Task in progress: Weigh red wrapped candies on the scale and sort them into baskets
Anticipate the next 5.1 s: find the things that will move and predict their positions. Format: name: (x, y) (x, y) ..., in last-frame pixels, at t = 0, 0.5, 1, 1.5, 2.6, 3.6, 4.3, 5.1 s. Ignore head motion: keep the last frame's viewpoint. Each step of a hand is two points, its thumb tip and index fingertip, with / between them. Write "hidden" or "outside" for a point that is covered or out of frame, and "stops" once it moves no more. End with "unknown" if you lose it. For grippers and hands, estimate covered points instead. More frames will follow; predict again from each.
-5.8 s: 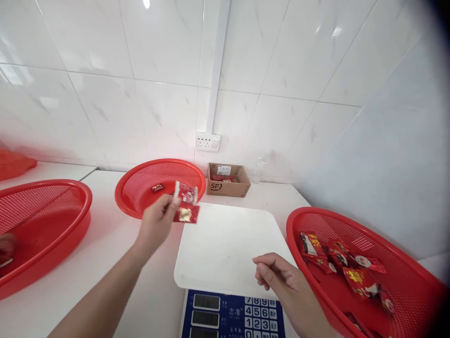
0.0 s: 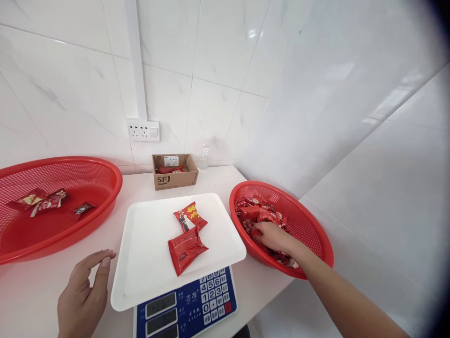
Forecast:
red candy packet with wedding couple print: (190, 218) (190, 218) (190, 218) (190, 218) (190, 218) (190, 218) (190, 218) (200, 215)
red candy packet with wedding couple print: (186, 250) (186, 250) (191, 248) (168, 240) (164, 239) stops
small red wrapped candy: hidden hidden (227, 226) (205, 239) (205, 239) (199, 234) (191, 268) hidden
dark red wrapped candy: hidden hidden (233, 213) (223, 225) (194, 261) (192, 261) stops
red candy with yellow lettering: hidden hidden (240, 231) (230, 246) (214, 253) stops
left hand: (106, 260)/(108, 254) (100, 261)/(102, 254) (186, 277)/(196, 254) (172, 262)/(182, 243) (201, 286)/(202, 255) (189, 263)/(195, 254) (188, 265)/(183, 280) (180, 261)/(175, 274)
right hand: (255, 235)/(252, 236) (243, 225)/(241, 228) (229, 232)/(224, 224) (219, 249)/(209, 233) (221, 236)/(211, 227) (208, 239)/(200, 238) (198, 255)/(197, 265) (204, 224)/(209, 231)

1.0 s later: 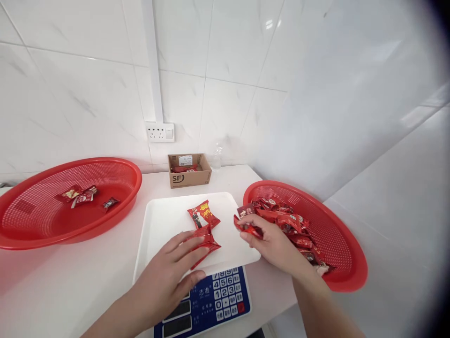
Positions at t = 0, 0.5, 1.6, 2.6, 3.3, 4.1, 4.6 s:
red candy packet with wedding couple print: (203, 216) (203, 216) (203, 216) (203, 216) (203, 216) (213, 213) (212, 217)
red candy packet with wedding couple print: (204, 244) (183, 235) (179, 233) stops
small red wrapped candy: (240, 225) (218, 237) (218, 237) (212, 231) (204, 262) hidden hidden
dark red wrapped candy: (246, 212) (236, 223) (206, 256) (204, 256) stops
red candy with yellow lettering: (253, 231) (242, 245) (226, 250) stops
left hand: (199, 271)/(209, 250) (186, 255)/(195, 239) (213, 281)/(215, 252) (202, 258)/(208, 250) (201, 259)/(196, 273) (194, 255)/(189, 267) (193, 249)/(189, 259)
right hand: (242, 231)/(237, 223) (232, 247)/(222, 231) (234, 235)/(224, 225) (221, 237)/(213, 235) (211, 251)/(209, 261) (216, 222)/(222, 229) (217, 224)/(226, 233)

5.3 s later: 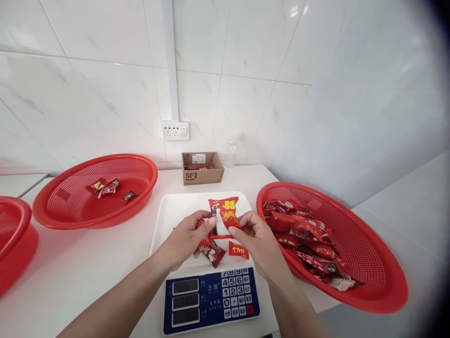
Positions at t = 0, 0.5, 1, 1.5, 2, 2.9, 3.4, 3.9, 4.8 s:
red candy packet with wedding couple print: (188, 225) (188, 225) (188, 225) (188, 225) (188, 225) (188, 225) (188, 225) (190, 232) (204, 237)
small red wrapped candy: hidden hidden hidden hidden hidden (213, 280) (232, 251) (223, 241) (212, 240)
left hand: (218, 215)/(218, 222) (225, 225)/(223, 233) (222, 218)/(224, 224) (221, 220)/(217, 231) (218, 217)/(217, 223) (223, 288)/(225, 260) (200, 260)/(199, 265) (192, 235)/(188, 231) (202, 230)/(203, 213)
right hand: (230, 226)/(240, 229) (233, 221)/(227, 208) (227, 226)/(227, 204) (226, 224)/(230, 203) (228, 221)/(232, 201) (216, 276)/(225, 285) (235, 249)/(241, 263) (228, 248)/(225, 241) (229, 242)/(212, 229)

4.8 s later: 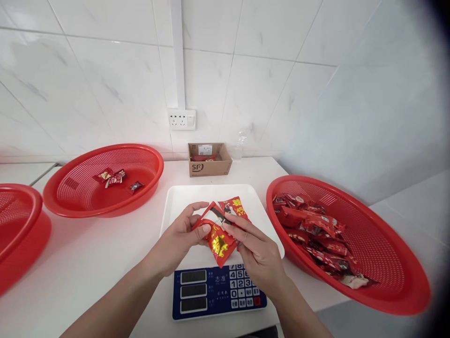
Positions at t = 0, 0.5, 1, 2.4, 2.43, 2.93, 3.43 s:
red candy packet with wedding couple print: (218, 233) (201, 207) (190, 206) (202, 205) stops
dark red wrapped candy: (221, 244) (221, 244) (221, 244) (221, 244) (221, 244) (199, 234) (192, 219)
left hand: (212, 223)/(213, 206) (214, 238)/(216, 212) (203, 244)/(210, 224) (207, 220)/(209, 195) (204, 215)/(205, 192) (208, 255)/(212, 211) (183, 232)/(193, 230)
right hand: (240, 237)/(223, 223) (243, 230)/(242, 211) (239, 241)/(234, 219) (276, 233)/(270, 222) (278, 233)/(272, 223) (283, 234)/(277, 224) (282, 235)/(275, 226)

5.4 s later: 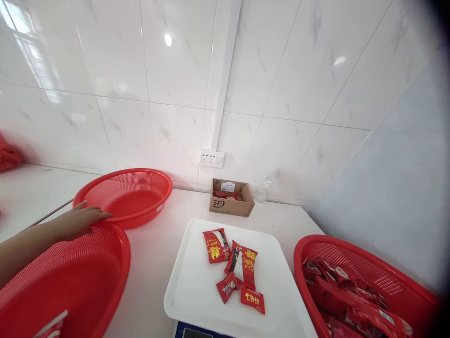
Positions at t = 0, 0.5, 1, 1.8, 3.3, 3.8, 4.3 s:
red candy packet with wedding couple print: (242, 263) (242, 263) (242, 263) (242, 263) (246, 264) (240, 241) (209, 236)
red candy packet with wedding couple print: (217, 245) (217, 245) (217, 245) (199, 220) (171, 212) stops
maroon candy with white heart label: hidden hidden (331, 324) (315, 301) stops
left hand: (99, 209)/(109, 218) (145, 235)/(151, 232) (171, 220)/(170, 222) (188, 217)/(200, 209) (252, 263)/(245, 244) (239, 234)/(237, 222) (212, 235)/(213, 229)

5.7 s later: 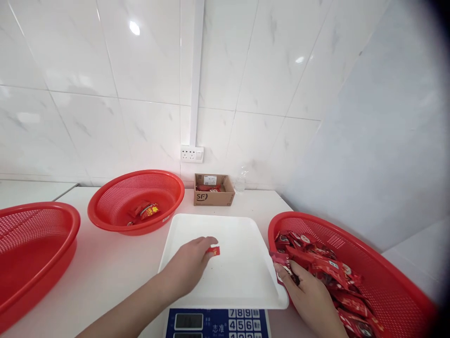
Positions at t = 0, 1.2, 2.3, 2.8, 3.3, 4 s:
red candy with yellow lettering: (213, 251) (207, 272) (206, 261) stops
maroon candy with white heart label: (281, 263) (215, 259) stops
red candy with white dots: hidden hidden hidden (336, 277) (258, 250) (199, 262)
left hand: (208, 251)/(219, 248) (203, 271)/(214, 282) (209, 280)/(212, 280) (206, 281)/(210, 283) (205, 286)/(212, 288) (191, 289)/(196, 282)
right hand: (278, 264)/(277, 273) (226, 270)/(215, 260) (336, 327)/(299, 281) (332, 274)/(323, 274) (260, 257)/(252, 235) (333, 287)/(321, 257)

